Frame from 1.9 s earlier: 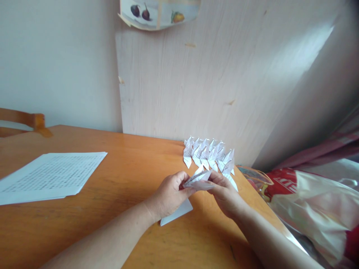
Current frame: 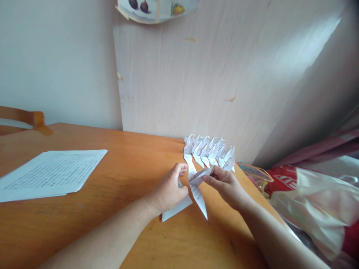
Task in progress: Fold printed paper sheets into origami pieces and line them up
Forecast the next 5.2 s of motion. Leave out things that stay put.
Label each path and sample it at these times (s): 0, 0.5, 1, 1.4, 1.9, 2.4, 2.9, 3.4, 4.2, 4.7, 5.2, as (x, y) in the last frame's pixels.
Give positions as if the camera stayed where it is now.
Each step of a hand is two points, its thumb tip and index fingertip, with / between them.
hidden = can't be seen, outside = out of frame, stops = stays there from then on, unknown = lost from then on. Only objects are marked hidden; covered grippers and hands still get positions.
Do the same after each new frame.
printed paper origami crane: (196, 182) (216, 167) (268, 158) (255, 166) (245, 169) (242, 168) (242, 168) (243, 169) (242, 170) stops
left hand: (187, 187)/(191, 171) (182, 183)/(186, 172) (183, 177)/(185, 171) (183, 177)/(183, 171) (183, 177)/(182, 173) (183, 178)/(183, 173) (183, 178)/(183, 174) (183, 179)/(183, 175) (183, 178)/(183, 174) (182, 175)/(182, 172) (173, 165)/(174, 162)
right hand: (204, 177)/(204, 180) (224, 165)/(224, 167) (272, 155)/(273, 156) (258, 164)/(257, 164) (247, 165)/(245, 165) (246, 167)/(244, 165) (246, 167)/(244, 166) (246, 167)/(245, 166) (249, 167)/(248, 164) (257, 166)/(255, 164) (251, 163)/(248, 160)

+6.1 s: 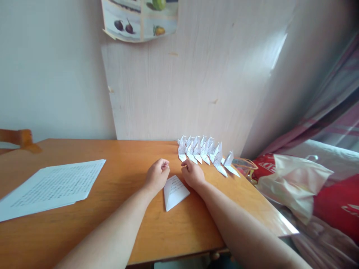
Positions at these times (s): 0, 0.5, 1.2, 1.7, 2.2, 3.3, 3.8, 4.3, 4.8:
left hand: (168, 167)/(169, 165) (165, 170)/(166, 167) (173, 193)/(172, 185) (169, 191)/(172, 186) (171, 192)/(173, 192) (166, 186)/(172, 184) (166, 187)/(171, 182) (167, 188)/(170, 181) (167, 186)/(167, 183)
right hand: (185, 169)/(181, 167) (185, 171)/(182, 169) (183, 174)/(180, 172) (184, 175)/(181, 176) (184, 179)/(180, 180) (183, 180)/(182, 181) (183, 180)/(183, 180) (183, 179)/(184, 180) (180, 172)/(182, 171)

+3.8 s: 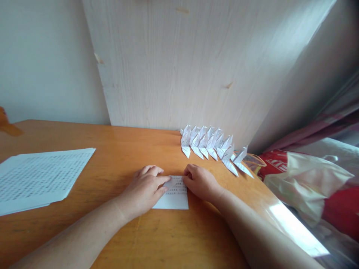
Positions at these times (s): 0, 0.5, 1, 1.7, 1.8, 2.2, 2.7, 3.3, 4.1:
flat folded printed paper square: (173, 193) (175, 194) (176, 190) (171, 179) (170, 176) (167, 183) (169, 193) (170, 194) (169, 191)
left hand: (167, 186)/(172, 179) (168, 187)/(171, 178) (168, 185)/(168, 181) (164, 173)/(163, 171) (163, 171)/(161, 169) (163, 175)/(162, 171) (157, 195)/(160, 196) (151, 204)/(157, 201) (150, 205)/(156, 200)
right hand: (187, 178)/(186, 178) (187, 176)/(188, 178) (184, 170)/(187, 169) (190, 171)/(184, 159) (189, 174)/(179, 157) (188, 186)/(168, 183) (187, 196)/(173, 200) (188, 200)/(178, 202) (181, 196)/(178, 200)

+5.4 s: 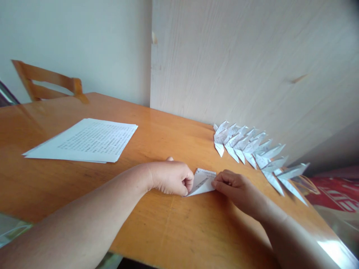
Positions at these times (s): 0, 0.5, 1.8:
left hand: (184, 192)/(186, 196) (185, 194)/(188, 199) (195, 191)/(182, 195)

